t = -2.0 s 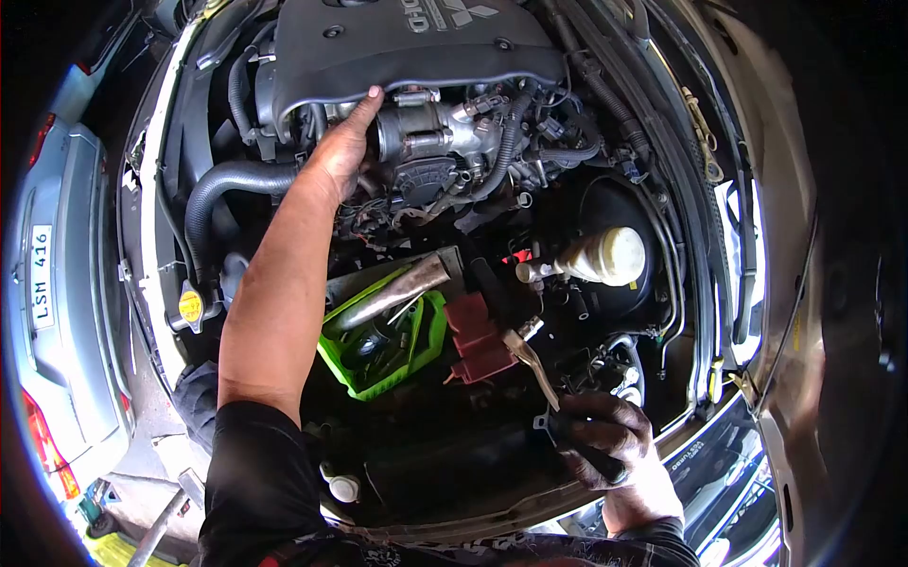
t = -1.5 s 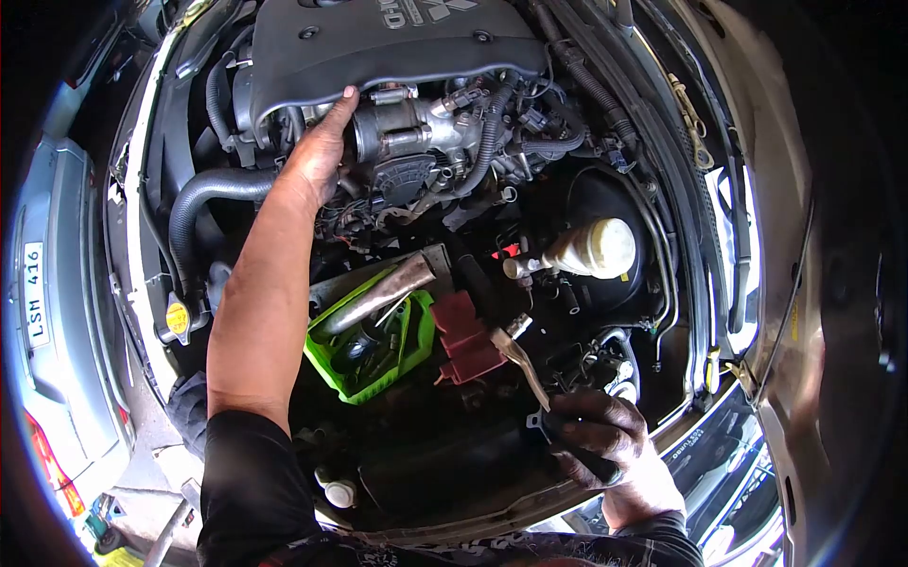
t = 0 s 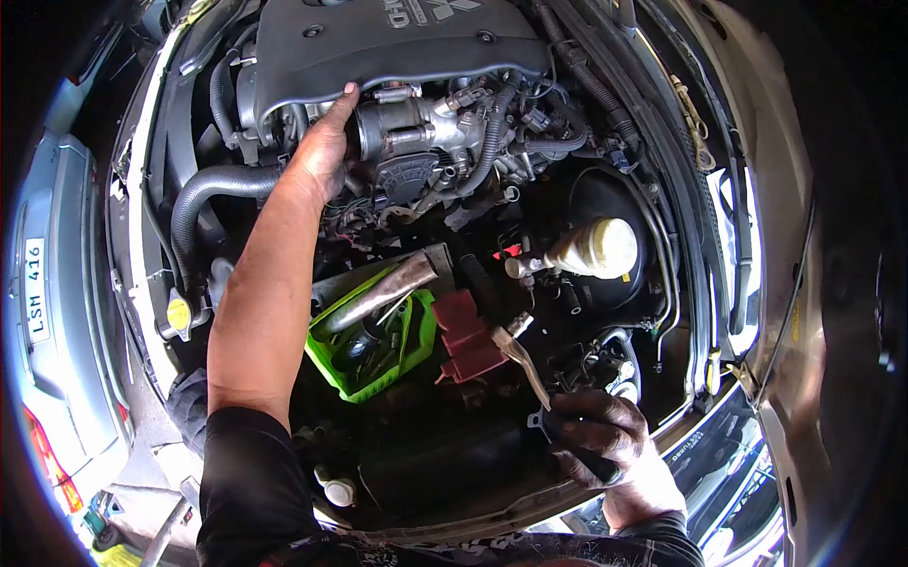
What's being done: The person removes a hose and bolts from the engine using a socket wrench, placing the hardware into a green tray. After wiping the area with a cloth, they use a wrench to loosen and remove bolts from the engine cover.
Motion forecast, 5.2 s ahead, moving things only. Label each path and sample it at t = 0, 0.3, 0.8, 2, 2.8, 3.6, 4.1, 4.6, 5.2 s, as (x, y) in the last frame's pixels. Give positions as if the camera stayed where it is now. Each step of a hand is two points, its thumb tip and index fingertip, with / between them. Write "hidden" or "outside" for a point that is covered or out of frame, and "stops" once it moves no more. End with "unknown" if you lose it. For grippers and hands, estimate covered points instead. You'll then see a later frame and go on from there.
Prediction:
left hand: (356, 82)/(371, 101) (352, 83)/(361, 106) (344, 81)/(364, 105) (344, 82)/(357, 108) (350, 81)/(365, 102) (334, 82)/(358, 110) (339, 88)/(355, 106) (332, 92)/(352, 108) (328, 97)/(348, 112)

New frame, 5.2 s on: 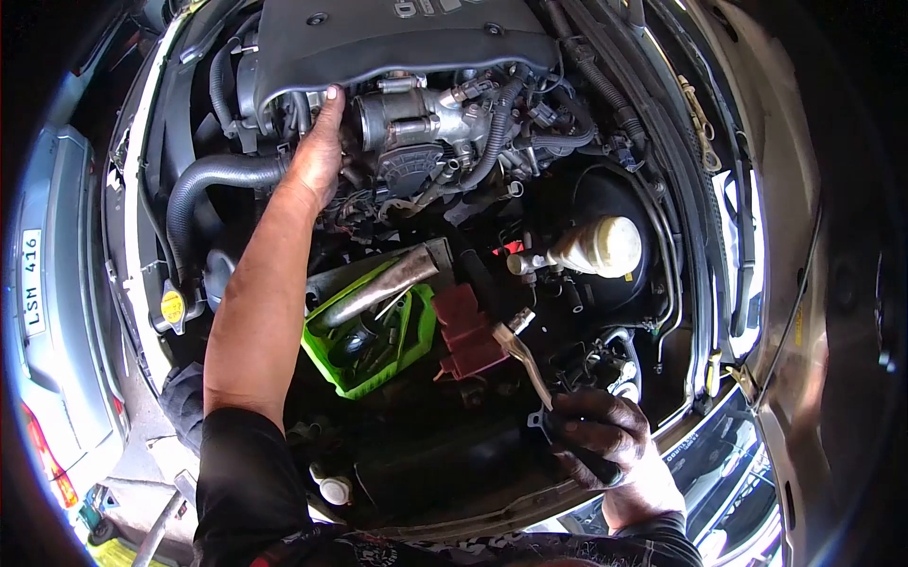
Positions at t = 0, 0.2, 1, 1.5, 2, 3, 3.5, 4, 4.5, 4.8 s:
ratchet wrench with black handle: (545, 395) (545, 395) (544, 393) (543, 394) (534, 408) (518, 434) (362, 460) (357, 388) (359, 411) (359, 411)
metal bolt: hidden hidden hidden (323, 136) (370, 355) hidden hidden hidden hidden hidden
left hand: (331, 85)/(350, 102) (332, 84)/(353, 100) (341, 81)/(362, 99) (317, 125)/(321, 118) (360, 368)/(364, 342) (200, 381)/(163, 367) (213, 386)/(176, 358) (213, 406)/(192, 380) stops
right hand: (556, 445)/(564, 427) (555, 445)/(565, 427) (555, 446)/(565, 427) (555, 446)/(566, 425) (549, 449)/(565, 427) (546, 459)/(568, 426) (407, 447)/(380, 436) (384, 385)/(368, 370) (374, 373)/(380, 370) (370, 378)/(375, 373)

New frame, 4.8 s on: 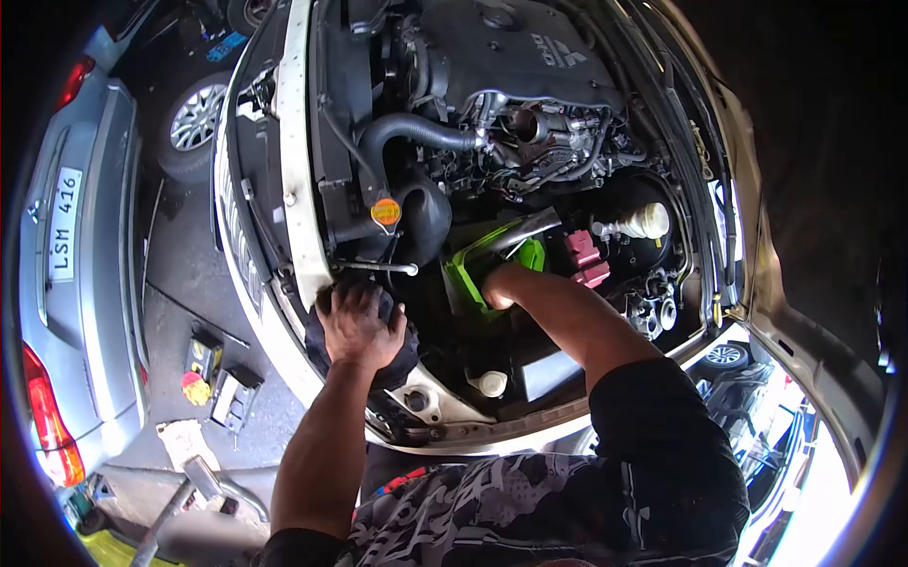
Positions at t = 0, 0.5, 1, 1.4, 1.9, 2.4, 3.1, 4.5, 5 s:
long chrome socket: hidden hidden (493, 251) (515, 113) (500, 111) (499, 111) (498, 110) (397, 313) (393, 307)
right hand: (500, 304)/(497, 304) (506, 297)/(507, 297) (508, 234)/(495, 227) (505, 112)/(499, 110) (519, 102)/(514, 99) (515, 102)/(514, 98) (519, 101)/(516, 98) (393, 332)/(412, 319) (525, 307)/(530, 299)

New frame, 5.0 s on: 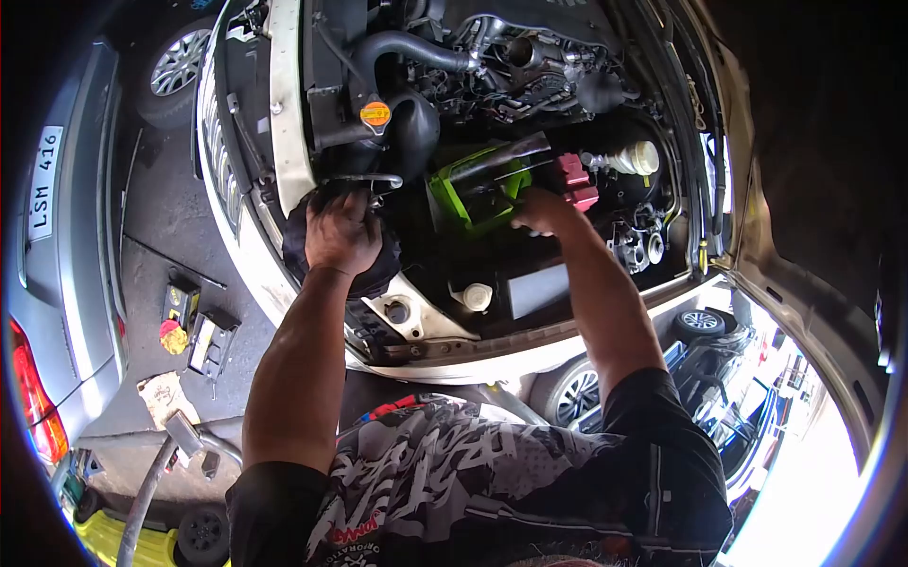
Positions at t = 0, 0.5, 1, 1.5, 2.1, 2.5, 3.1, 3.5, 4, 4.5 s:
ratchet wrench with black handle: (528, 213) (561, 235) (548, 192) (509, 193) (399, 205) (390, 201) (365, 198) stops
long chrome socket: (377, 210) (374, 204) (376, 201) (373, 200) (371, 197) (371, 196) outside outside stops
right hand: (512, 225)/(517, 218) (571, 246)/(560, 208) (538, 200)/(531, 167) (512, 201)/(494, 172) (416, 215)/(397, 178) (398, 223)/(383, 180) outside outside outside outside

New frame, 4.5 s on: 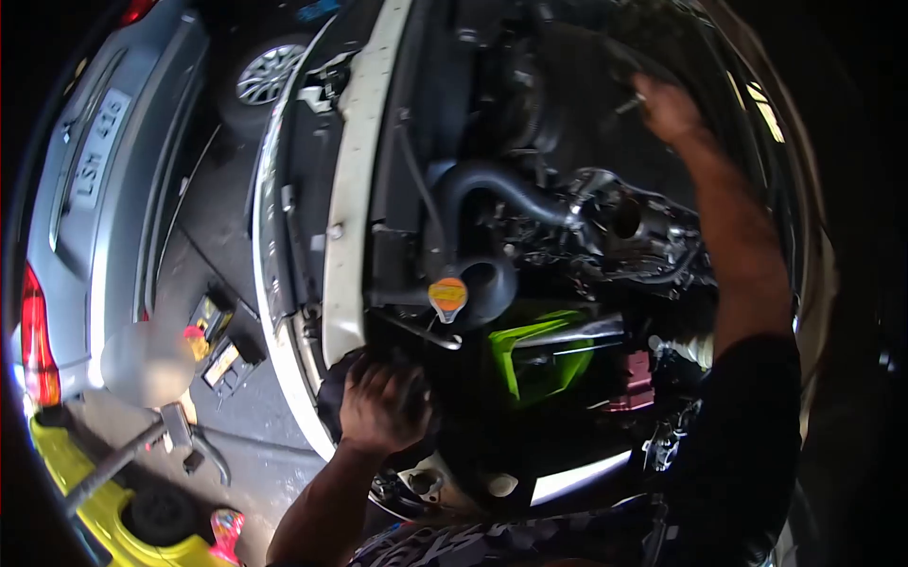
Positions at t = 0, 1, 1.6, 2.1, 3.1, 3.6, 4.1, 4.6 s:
ratchet wrench with black handle: (414, 390) (418, 388) (415, 387) (419, 387) (394, 413) (346, 566) (312, 526) (293, 521)
long chrome socket: (629, 103) (714, 184) (710, 181) (713, 183) hidden hidden hidden hidden
left hand: (421, 395)/(418, 367) (419, 397)/(417, 371) (417, 396)/(416, 371) (421, 395)/(418, 371) (416, 457)/(397, 403) outside (319, 534)/(320, 536) (296, 529)/(298, 529)
right hand: (649, 104)/(634, 76) (712, 184)/(723, 171) (722, 188)/(723, 176) (720, 182)/(722, 166) (628, 455)/(635, 434) (487, 549)/(487, 522) (487, 530)/(511, 527) (474, 533)/(513, 523)

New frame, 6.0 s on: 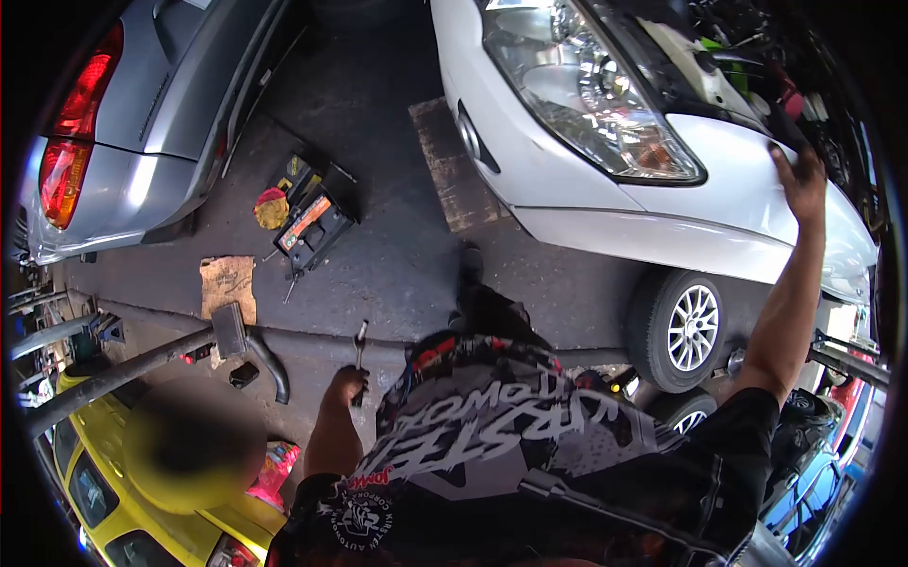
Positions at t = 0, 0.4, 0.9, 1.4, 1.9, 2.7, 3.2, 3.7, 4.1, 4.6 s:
ratchet wrench with black handle: (359, 363) (332, 303) (300, 257) (277, 250) (296, 124) (305, 49) (297, 47) outside outside hidden
left hand: (366, 372)/(367, 374) (338, 316)/(340, 317) (307, 265)/(309, 268) (282, 260)/(285, 263) (297, 136)/(299, 139) (298, 55)/(297, 60) (291, 53)/(289, 57) outside outside unknown
right hand: (775, 146)/(791, 140) (776, 109)/(786, 118) (766, 103)/(783, 142) (775, 113)/(785, 135) (780, 112)/(796, 148) outside outside outside outside outside

